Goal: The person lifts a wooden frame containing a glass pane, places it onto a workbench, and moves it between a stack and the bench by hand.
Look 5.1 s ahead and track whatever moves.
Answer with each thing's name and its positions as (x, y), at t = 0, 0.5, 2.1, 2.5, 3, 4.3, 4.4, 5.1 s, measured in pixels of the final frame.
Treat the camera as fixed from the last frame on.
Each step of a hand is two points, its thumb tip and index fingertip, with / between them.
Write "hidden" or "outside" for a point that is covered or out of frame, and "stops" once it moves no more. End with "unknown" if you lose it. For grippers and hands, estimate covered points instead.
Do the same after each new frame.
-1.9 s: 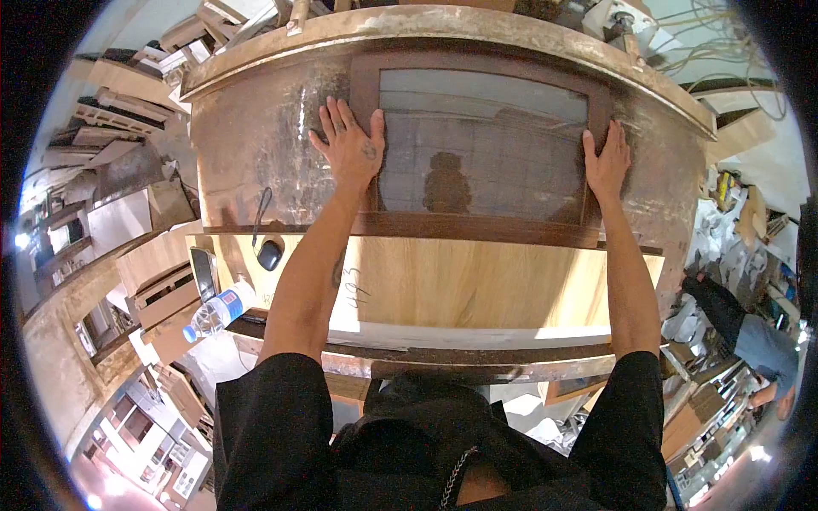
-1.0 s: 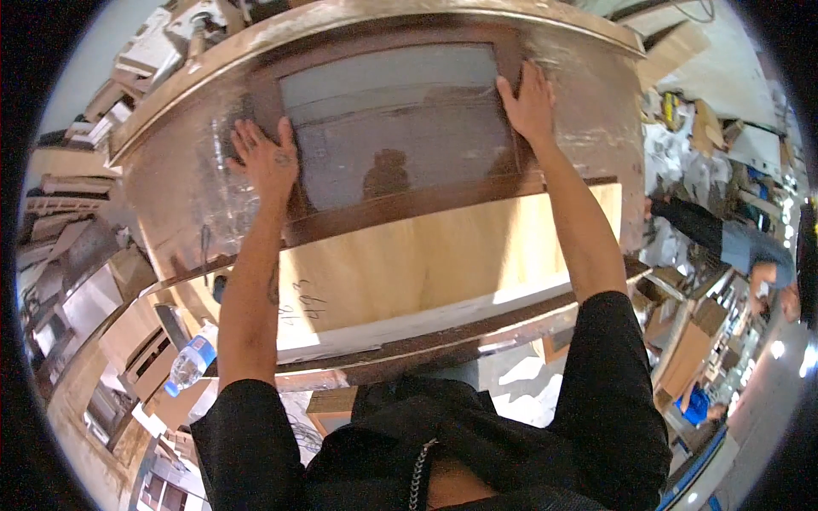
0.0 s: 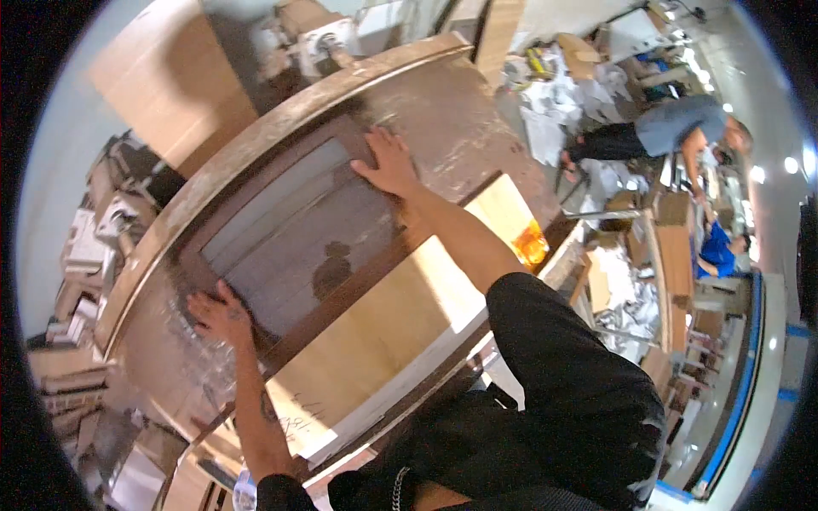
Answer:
brown wooden frame with glass pane: (304, 233) (286, 237) (533, 481) (409, 481) (420, 480) (412, 488) (412, 488) hidden
left hand: (220, 285)/(194, 295) (166, 330)/(183, 307) (549, 474)/(558, 455) (438, 474)/(442, 466) (437, 473)/(444, 463) (387, 443)/(384, 437) (396, 430)/(388, 419) (464, 307)/(457, 290)
right hand: (356, 166)/(371, 135) (422, 123)/(391, 123) outside/(510, 510) (397, 510)/(385, 508) (400, 504)/(392, 510) (367, 473)/(361, 469) (378, 469)/(372, 466) (461, 355)/(457, 356)

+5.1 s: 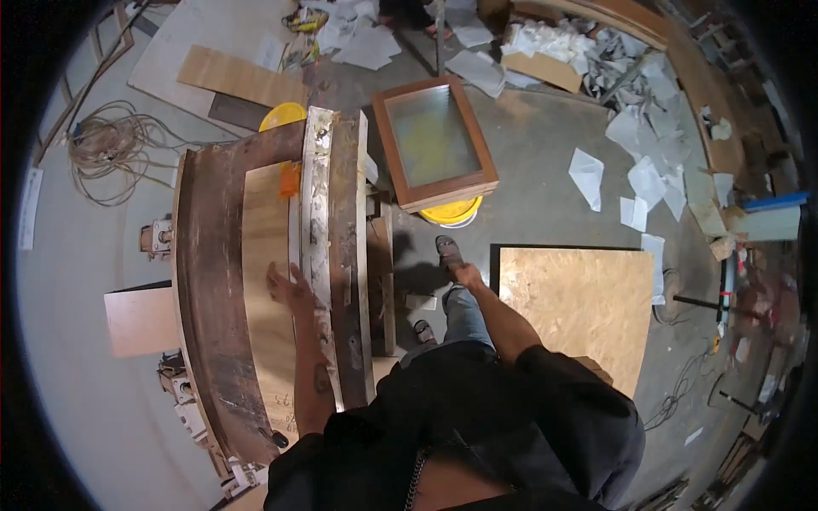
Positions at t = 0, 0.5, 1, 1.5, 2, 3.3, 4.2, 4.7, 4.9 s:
brown wooden frame with glass pane: (433, 138) (417, 139) (462, 131) (468, 76) (212, 316) (202, 334) (204, 335) (236, 317) (204, 336)
left hand: (294, 270)/(277, 268) (290, 284)/(279, 285) (304, 275)/(289, 275) (303, 258)/(297, 259) (227, 375)/(241, 364) (231, 372)/(229, 389) (231, 373)/(230, 389) unknown
right hand: (448, 267)/(451, 269) (441, 198)/(446, 207) (519, 141)/(517, 134) (500, 1)/outside (209, 199)/(217, 181) (211, 260)/(204, 241) stops

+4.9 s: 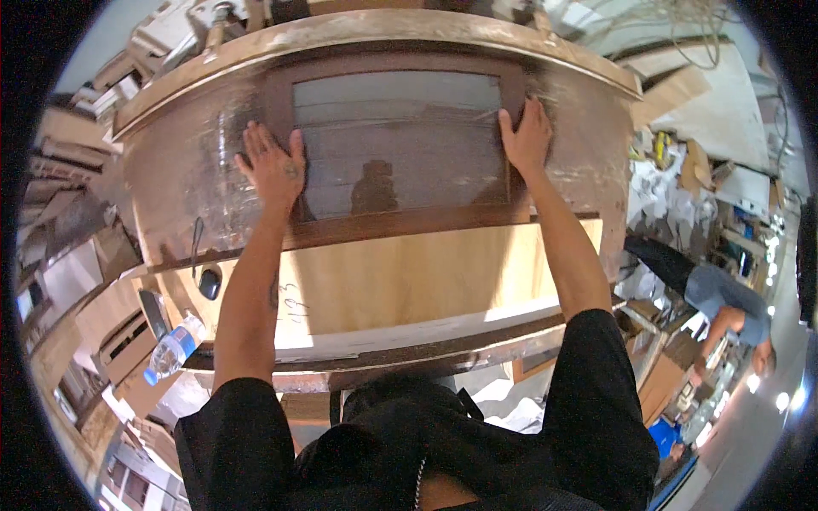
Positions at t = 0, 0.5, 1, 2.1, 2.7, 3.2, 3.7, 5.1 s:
brown wooden frame with glass pane: (401, 141) (381, 140) (387, 141) outside outside outside (322, 479) (325, 466)
left hand: (295, 135)/(256, 127) (300, 137)/(262, 128) (302, 124)/(267, 126) outside (583, 486)/(621, 457) (423, 500)/(432, 491) (347, 430)/(355, 425) (348, 417)/(348, 398)

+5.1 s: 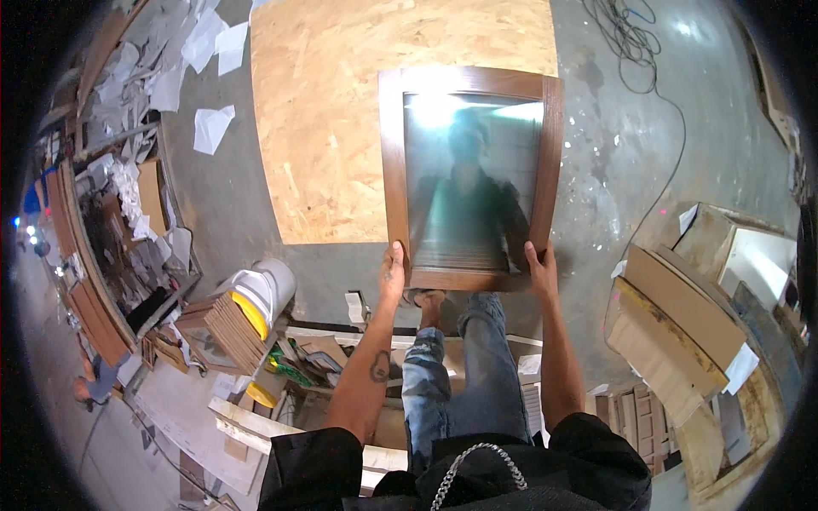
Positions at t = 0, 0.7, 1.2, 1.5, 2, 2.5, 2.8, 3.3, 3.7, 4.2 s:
brown wooden frame with glass pane: (469, 179) (394, 253) (394, 253) hidden hidden hidden hidden hidden hidden hidden
brown wooden frame with glass pane: (204, 337) (204, 337) (204, 337) (204, 337) (212, 342) (163, 356) (153, 455) (316, 480) (360, 470) (361, 471)
left hand: (396, 241)/(398, 247) (386, 392)/(393, 385) (316, 457)/(318, 454) (304, 447)/(310, 452) (302, 451)/(312, 453) (294, 440)/(303, 445) (292, 457)/(295, 454) (367, 497)/(374, 486) (400, 481)/(416, 474) (402, 477)/(419, 480)
right hand: (529, 242)/(538, 231) (510, 309)/(509, 313) (309, 308)/(319, 305) (276, 335)/(272, 329) (238, 312)/(245, 307) (143, 367)/(142, 365) (165, 510)/(158, 499) (267, 494)/(264, 485) (324, 463)/(316, 456) (327, 462)/(318, 460)

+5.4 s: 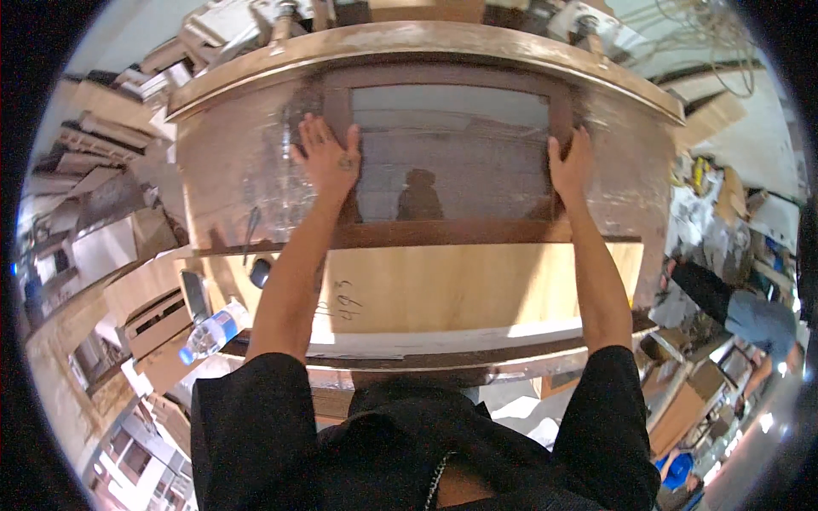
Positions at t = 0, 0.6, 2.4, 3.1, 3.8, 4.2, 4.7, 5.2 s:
brown wooden frame with glass pane: (452, 151) (453, 151) (469, 147) (467, 139) (454, 156) (453, 160) (448, 142) (492, 266)
right hand: (552, 140)/(577, 130) (550, 140)/(576, 129) (553, 139)/(574, 127) (559, 141)/(582, 130) (556, 146)/(580, 135) (556, 147)/(580, 135) (554, 125)/(567, 115) (670, 341)/(695, 317)

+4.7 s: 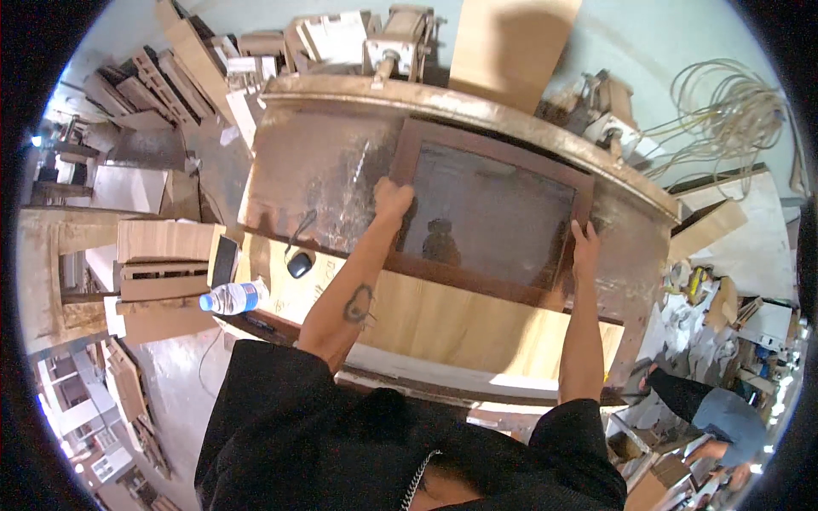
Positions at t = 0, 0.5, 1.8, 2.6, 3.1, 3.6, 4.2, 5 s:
brown wooden frame with glass pane: (492, 215) (514, 295) outside outside (309, 432) (311, 431) (309, 432) (299, 432)
left hand: (409, 187)/(395, 184) (274, 361)/(261, 317) outside outside (328, 460)/(335, 457) (322, 452)/(339, 451) (325, 457)/(336, 453) (389, 398)/(390, 392)
right hand: (577, 222)/(589, 217) (637, 396)/(661, 382) outside outside (269, 442)/(265, 429) (274, 432)/(263, 426) (272, 434)/(266, 429) (287, 377)/(287, 365)

